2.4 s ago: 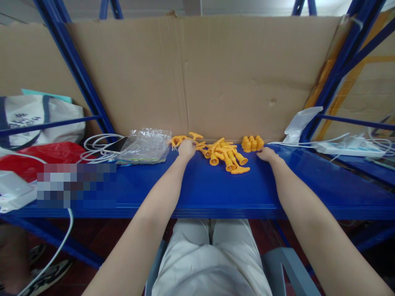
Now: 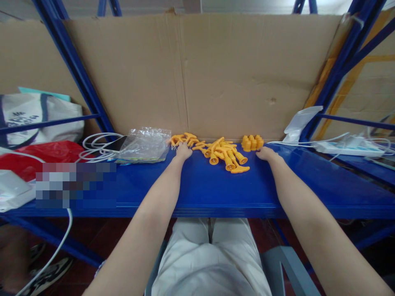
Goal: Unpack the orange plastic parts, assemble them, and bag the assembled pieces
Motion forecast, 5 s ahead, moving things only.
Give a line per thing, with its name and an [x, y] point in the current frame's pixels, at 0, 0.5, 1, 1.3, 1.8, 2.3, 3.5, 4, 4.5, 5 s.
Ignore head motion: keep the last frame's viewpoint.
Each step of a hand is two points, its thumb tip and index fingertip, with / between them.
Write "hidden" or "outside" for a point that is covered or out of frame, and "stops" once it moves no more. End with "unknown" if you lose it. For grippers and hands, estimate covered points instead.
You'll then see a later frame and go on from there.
orange corkscrew handle: [199, 146] [201, 145] [202, 145] [203, 141] [212, 143] [213, 144] [190, 136] [189, 136] [193, 135] [189, 133]
orange cone-shaped cap: [206, 152] [206, 153] [207, 154] [210, 137] [221, 141] [222, 142] [250, 133] [258, 141] [257, 140] [252, 139]
left hand: [189, 150]/[188, 141] [198, 153]/[205, 148] [201, 153]/[207, 151] [206, 144]/[205, 142] [213, 144]/[215, 145] [215, 146]/[214, 148] [199, 141]/[204, 140] [197, 140]/[201, 137] [195, 140]/[197, 140] [193, 142]/[194, 139]

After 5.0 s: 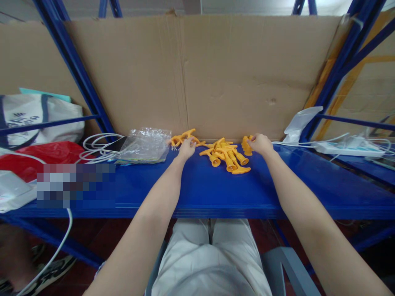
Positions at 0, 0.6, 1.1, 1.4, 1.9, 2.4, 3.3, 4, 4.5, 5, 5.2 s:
orange corkscrew handle: [202, 144] [202, 144] [202, 144] [202, 144] [203, 144] [204, 143] [210, 145] [209, 145] [194, 139] stops
orange cone-shaped cap: hidden [210, 146] [210, 146] [210, 146] hidden hidden [217, 145] [220, 144] [253, 138] [258, 142] [257, 142]
left hand: [193, 142]/[194, 139] [187, 148]/[189, 142] [186, 148]/[187, 140] [188, 149]/[188, 140] [187, 151]/[190, 144] [186, 150]/[187, 147] [210, 146]/[211, 146] [211, 148]/[211, 148] [199, 144]/[203, 143] [194, 144]/[198, 142] [194, 142]/[194, 141]
right hand: [247, 141]/[250, 142] [231, 145]/[229, 146] [220, 146]/[218, 146] [208, 145]/[207, 145] [207, 149]/[206, 148] [210, 141]/[206, 142] [219, 146]/[212, 142] [227, 147]/[223, 143] [253, 141]/[255, 137] [255, 148]/[255, 144] [258, 147]/[257, 142]

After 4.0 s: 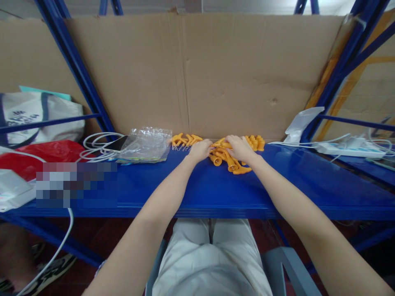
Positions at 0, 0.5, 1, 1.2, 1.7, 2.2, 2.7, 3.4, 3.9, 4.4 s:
orange corkscrew handle: [210, 145] [195, 138] [196, 140] [196, 138] [198, 138] [198, 138] [198, 138] hidden hidden hidden
orange cone-shaped cap: [221, 144] [254, 138] [259, 142] [258, 142] [255, 140] [256, 144] [257, 147] [257, 147] hidden hidden
orange corkscrew handle: hidden hidden [205, 153] [205, 153] [205, 153] [205, 153] [205, 153] [202, 148] [206, 142] [205, 143]
orange cone-shaped cap: [217, 160] [217, 160] [217, 160] [217, 160] [217, 160] [217, 160] [216, 160] [216, 153] [220, 141] [222, 141]
left hand: [212, 147]/[212, 148] [200, 144]/[204, 143] [195, 144]/[199, 142] [195, 141]/[195, 140] [196, 147]/[193, 140] [195, 142]/[191, 139] [191, 141]/[191, 141] [194, 147]/[197, 139] [207, 147]/[208, 134] [206, 145]/[208, 141]
right hand: [228, 147]/[224, 143] [255, 141]/[256, 136] [256, 148]/[256, 144] [259, 146]/[258, 142] [256, 140]/[255, 138] [233, 143]/[229, 140] [214, 161]/[216, 162] [215, 154]/[211, 149] [227, 143]/[217, 138] [224, 144]/[221, 139]

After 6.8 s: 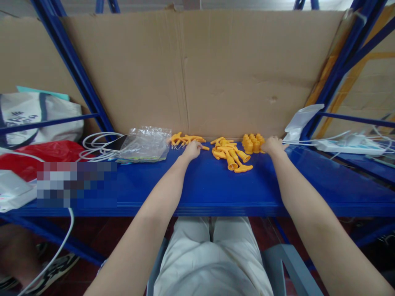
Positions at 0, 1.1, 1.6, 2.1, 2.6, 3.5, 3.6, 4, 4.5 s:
orange corkscrew handle: hidden hidden hidden hidden [222, 146] [214, 140] [214, 141] [213, 139] [213, 143]
orange cone-shaped cap: [244, 157] hidden [230, 152] [231, 151] [232, 148] [225, 147] [226, 147] [226, 145] [225, 143]
left hand: [198, 147]/[203, 149] [191, 151]/[193, 141] [189, 147]/[191, 144] [190, 148]/[191, 141] [188, 146]/[191, 144] [215, 147]/[219, 142] stops
right hand: [254, 138]/[260, 135] [229, 152]/[231, 149] [223, 153]/[222, 152] [228, 153]/[229, 157] [230, 152]/[231, 156] [223, 147]/[222, 147] [224, 147]/[223, 147] [225, 148]/[224, 144] [229, 145]/[226, 141]

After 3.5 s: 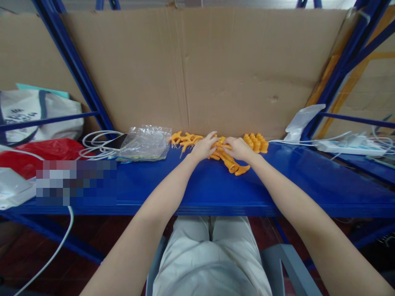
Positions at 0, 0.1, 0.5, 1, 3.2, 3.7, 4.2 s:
orange corkscrew handle: [214, 140] [214, 140] [214, 139] [213, 142] [193, 136] [181, 134] [182, 134]
orange cone-shaped cap: [225, 146] [226, 146] [226, 144] [226, 142] hidden [251, 151] hidden
left hand: [215, 146]/[219, 141] [215, 146]/[218, 142] [214, 145]/[217, 140] [216, 146]/[217, 141] [193, 140]/[194, 139] [188, 139]/[188, 134] [188, 143]/[188, 137]

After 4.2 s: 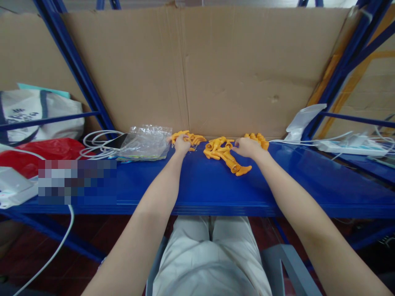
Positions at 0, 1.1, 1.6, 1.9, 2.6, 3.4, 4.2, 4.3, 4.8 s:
orange corkscrew with cap: [243, 169] [243, 169] [243, 166] [241, 162] [232, 134] [224, 137] [227, 142] stops
right hand: [233, 147]/[234, 147] [226, 154]/[231, 159] [228, 158]/[232, 161] [230, 150]/[232, 153] [229, 130]/[232, 121] [227, 137]/[225, 136] [230, 148]/[232, 151] stops

